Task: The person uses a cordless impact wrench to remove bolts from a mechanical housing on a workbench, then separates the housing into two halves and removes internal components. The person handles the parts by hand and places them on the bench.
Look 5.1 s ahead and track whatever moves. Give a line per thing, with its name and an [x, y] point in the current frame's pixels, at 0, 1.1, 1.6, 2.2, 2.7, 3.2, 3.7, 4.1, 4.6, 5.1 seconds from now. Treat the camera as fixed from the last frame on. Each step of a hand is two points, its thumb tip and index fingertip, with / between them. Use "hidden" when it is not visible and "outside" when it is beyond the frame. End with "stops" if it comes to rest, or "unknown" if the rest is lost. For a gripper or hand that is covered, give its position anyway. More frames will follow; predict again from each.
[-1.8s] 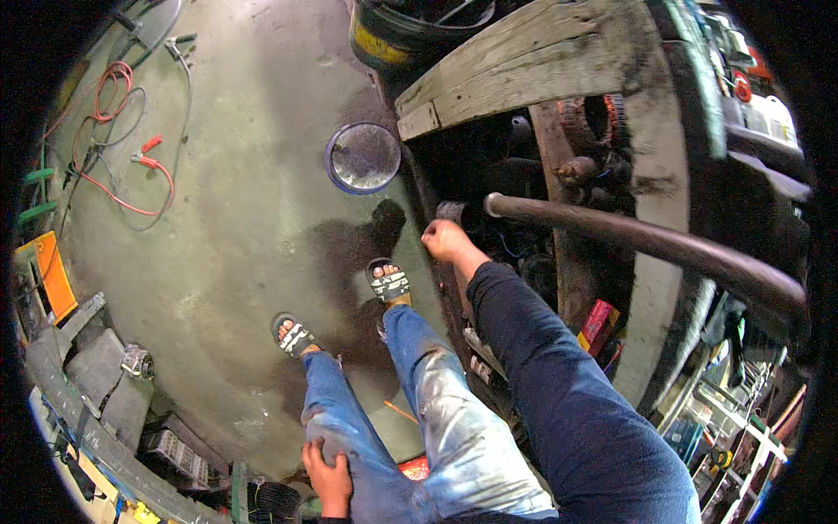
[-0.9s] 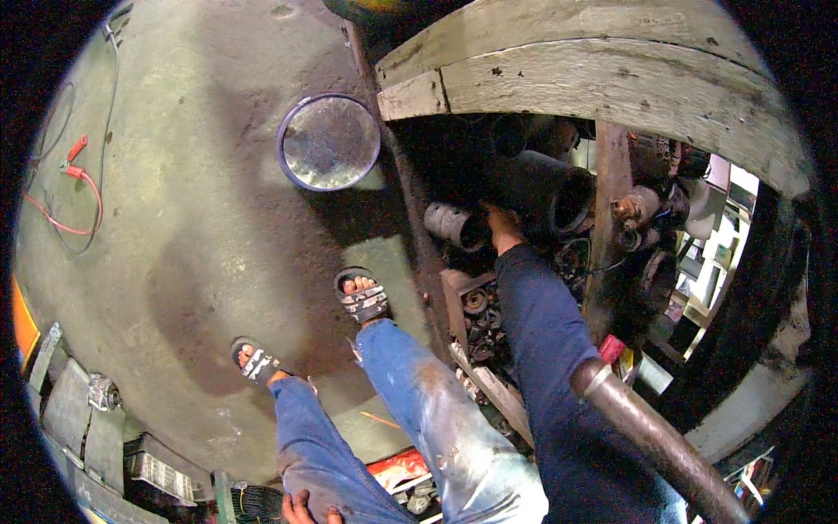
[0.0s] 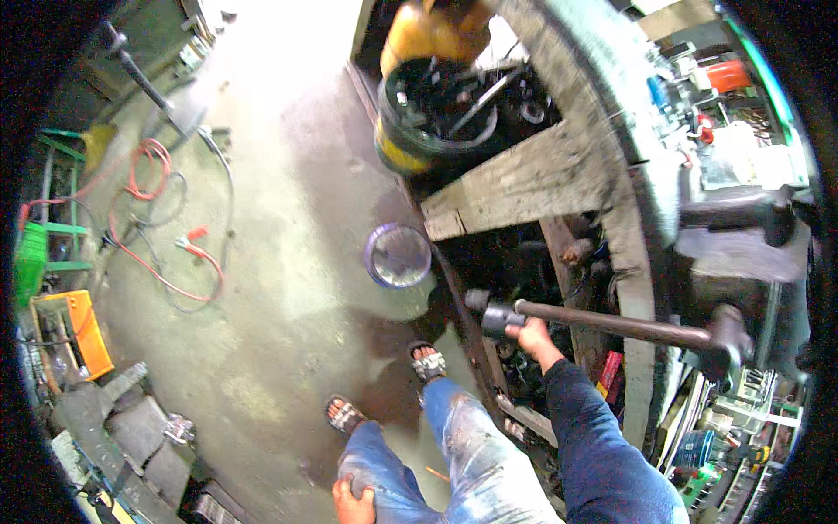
short wide steel pipe section: [501, 321] outside [584, 6] outside stops
left hand: [363, 489]/[348, 478] [158, 251]/[162, 257] outside outside outside unknown
right hand: [506, 329]/[510, 320] outside/[594, 7] [560, 19]/[572, 20] [543, 72]/[575, 96] [474, 154]/[489, 178] [459, 192]/[471, 211] [464, 220]/[472, 239] [477, 196]/[485, 213] [527, 29]/[567, 51] [507, 37]/[535, 45]

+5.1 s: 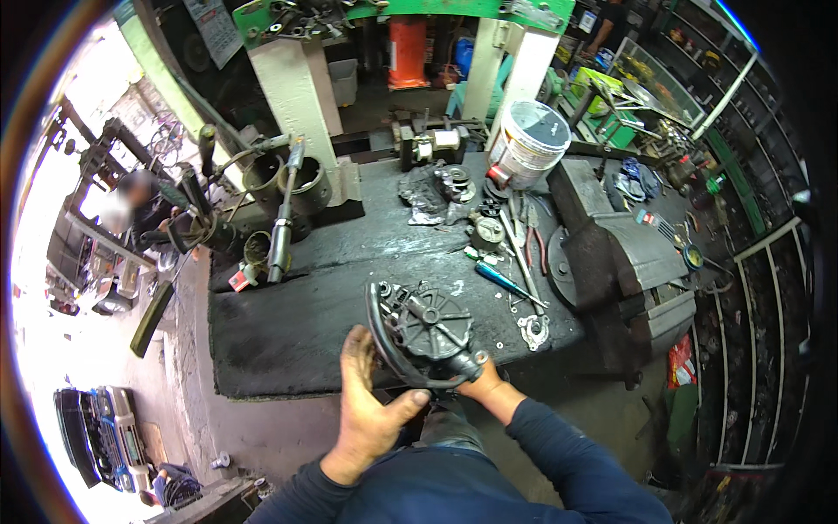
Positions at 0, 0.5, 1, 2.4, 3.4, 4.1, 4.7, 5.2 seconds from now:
alternator with black hose: [427, 329] [394, 330] [401, 341] stops
cordless impact wrench: hidden hidden hidden [629, 219] [629, 219] [613, 218] [637, 201] [753, 243]
left hand: [428, 398]/[362, 326] [318, 372]/[312, 295] [386, 435]/[382, 410] [509, 410]/[508, 409] [562, 467]/[562, 468] [573, 449]/[570, 452] [557, 469]/[554, 470] [508, 522]/[501, 523]
right hand: [439, 374]/[440, 351] [428, 388]/[448, 355] [510, 446]/[518, 436] [644, 374]/[645, 369] [612, 171]/[609, 156] [592, 216]/[593, 216] [626, 201]/[621, 202] [759, 228]/[750, 207]

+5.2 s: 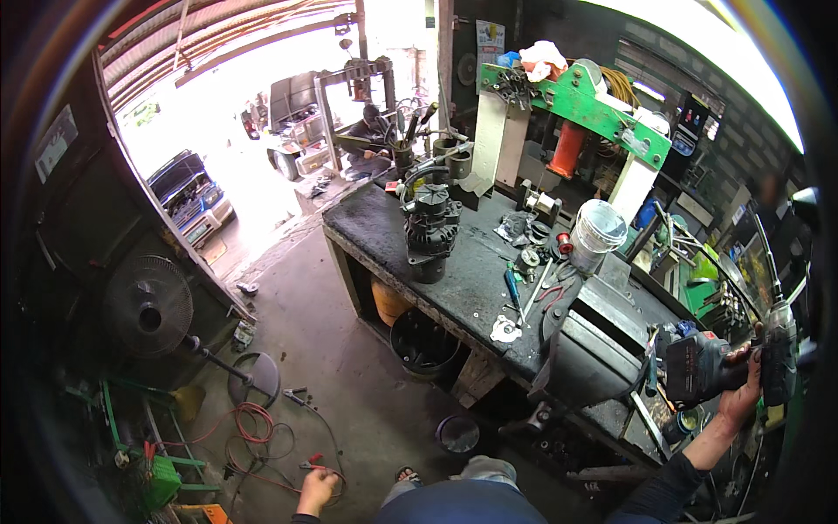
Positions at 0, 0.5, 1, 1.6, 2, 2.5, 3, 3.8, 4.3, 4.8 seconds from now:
alternator with black hose: [429, 220] [429, 220] [429, 220] [429, 220] [429, 220] [429, 220] [432, 207] [407, 175] [394, 148] [394, 148]
cordless impact wrench: [740, 363] [591, 314] [506, 172] [465, 119] [441, 141] [436, 149] [444, 143] [518, 137] [509, 280] [519, 255]
left hand: [336, 476]/[332, 474] [385, 296]/[387, 270] [442, 178]/[454, 167] [440, 192]/[450, 182] [427, 204]/[445, 197] [419, 204]/[431, 170] [421, 237]/[421, 196] [412, 207]/[407, 171] [463, 196]/[481, 191] [428, 203]/[443, 189]
right hand: [756, 353]/[752, 331] [584, 336]/[601, 293] [498, 210]/[513, 181] [478, 156]/[487, 146] [445, 175]/[458, 172] [434, 184]/[446, 178] [463, 175]/[455, 165] [517, 166]/[535, 149] [524, 303]/[543, 266] [505, 287]/[512, 268]

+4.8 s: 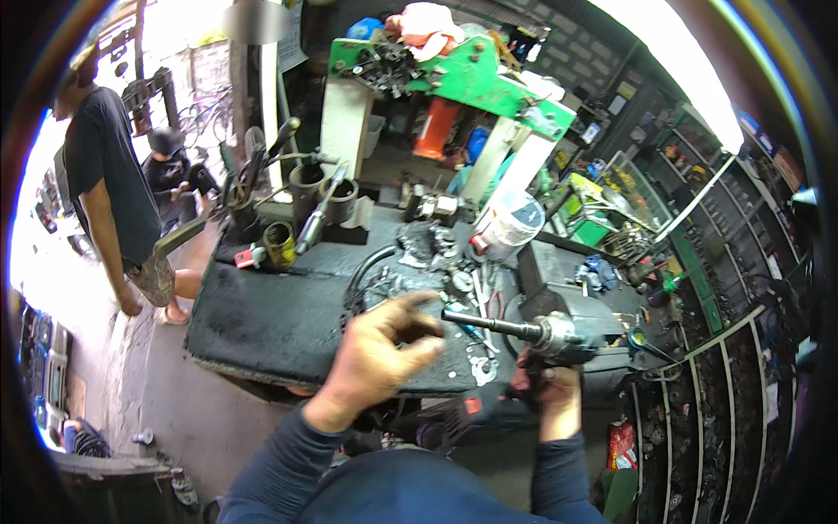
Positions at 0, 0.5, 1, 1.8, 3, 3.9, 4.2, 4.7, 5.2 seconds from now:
alternator with black hose: [380, 299] [373, 319] [379, 311] [382, 307] [388, 318] stops
cordless impact wrench: [557, 347] [558, 331] [516, 293] [475, 267] [506, 234] [540, 365] [537, 353] [525, 333] [527, 311]
small dark bolt: hidden hidden hidden hidden [391, 315] [374, 346] [365, 339] [265, 345] hidden
left hand: [433, 343]/[428, 302] [384, 375]/[332, 293] [383, 363]/[346, 285] [380, 366]/[347, 288] [399, 321]/[397, 296] [386, 344]/[372, 343] [374, 326]/[363, 325] [270, 348]/[263, 340] [281, 354]/[266, 336]
right hand: [546, 378]/[526, 346] [538, 372]/[533, 336] [504, 340]/[490, 310] [500, 314]/[451, 271] [522, 302]/[498, 258] [517, 384]/[526, 349] [516, 375]/[521, 345] [509, 363]/[507, 336] [511, 346]/[508, 311]

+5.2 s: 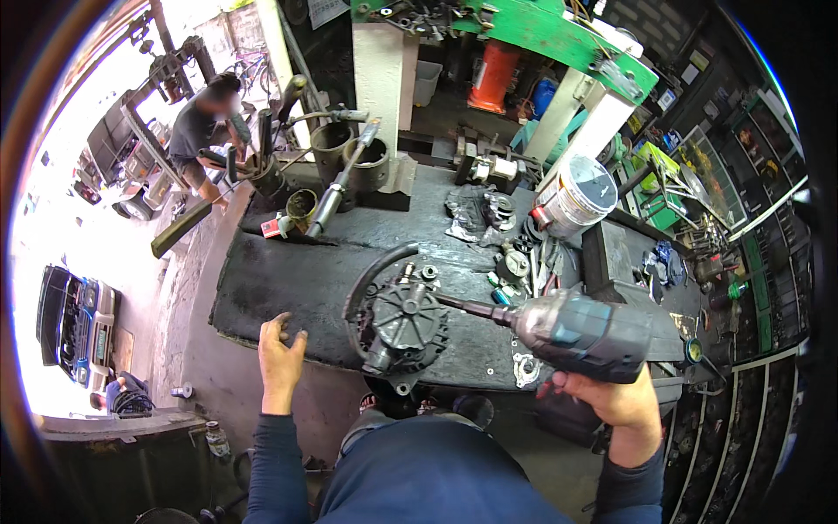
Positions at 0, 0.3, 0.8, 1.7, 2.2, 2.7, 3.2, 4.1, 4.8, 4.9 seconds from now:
alternator with black hose: [405, 326] [393, 325] [418, 326] [429, 326] [415, 321] [406, 330] stops
cordless impact wrench: [583, 343] [584, 309] [575, 242] [593, 246] [576, 243] [656, 309] [629, 344] [569, 293] [481, 238] [476, 235]
small dark bolt: hidden hidden hidden hidden hidden hidden [452, 297] [301, 320] stops
left hand: [304, 336]/[289, 316] [375, 382]/[336, 305] [414, 380]/[363, 304] [424, 384]/[365, 296] [414, 375]/[353, 293] [395, 324]/[380, 284] [440, 305]/[443, 285] [309, 324]/[302, 312] [295, 366]/[288, 348] [295, 367]/[288, 348]
right hand: [553, 388]/[560, 337] [556, 363]/[556, 315] [568, 300]/[557, 255] [588, 312]/[578, 270] [574, 313]/[558, 262] [617, 358]/[625, 300] [602, 383]/[604, 312] [554, 366]/[545, 298] [463, 311]/[465, 273] [462, 303]/[463, 268]

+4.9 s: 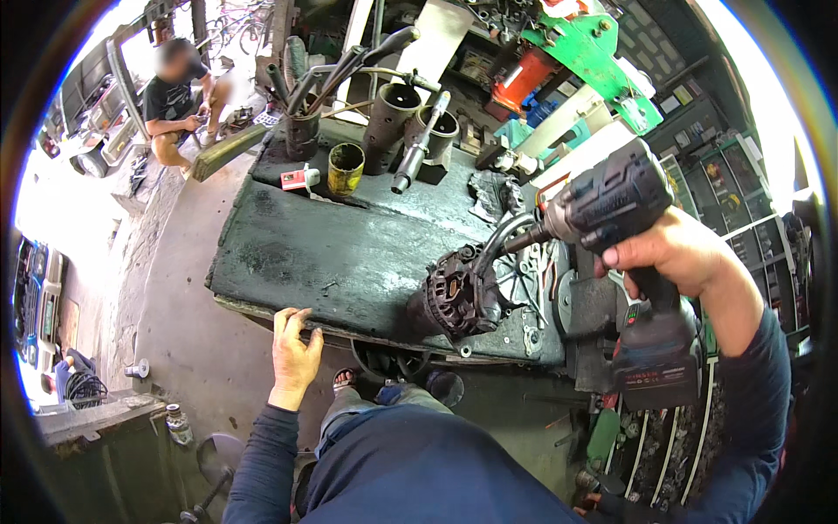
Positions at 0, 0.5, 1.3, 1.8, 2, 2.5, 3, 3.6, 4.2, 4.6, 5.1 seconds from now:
alternator with black hose: [473, 295] [473, 295] [473, 295] [500, 281] [498, 285] [479, 280] [479, 280] [479, 280] [457, 279] [434, 266] [457, 264]
cordless impact wrench: [619, 217] [611, 220] [617, 211] [633, 232] [631, 226] [666, 261] [608, 308] [544, 301] [502, 309] [498, 309] [497, 303]
small dark bolt: hidden hidden hidden hidden hidden [432, 253] [314, 277] hidden hidden hidden hidden
left hand: [316, 333]/[309, 311] [329, 326]/[321, 307] [359, 309]/[354, 285] [477, 277]/[482, 251] [473, 277]/[484, 254] [448, 255]/[447, 245] [314, 284]/[310, 272] [456, 310]/[431, 260] [420, 324]/[438, 243] [387, 281]/[415, 216] [448, 300]/[450, 215]
right hand: [612, 259]/[593, 237] [617, 275]/[605, 248] [627, 270]/[614, 243] [631, 284]/[619, 240] [622, 277]/[611, 236] [650, 303]/[646, 251] [591, 317]/[597, 294] [529, 299]/[547, 281] [501, 321]/[520, 291] [529, 317]/[541, 298] [527, 316]/[530, 318]

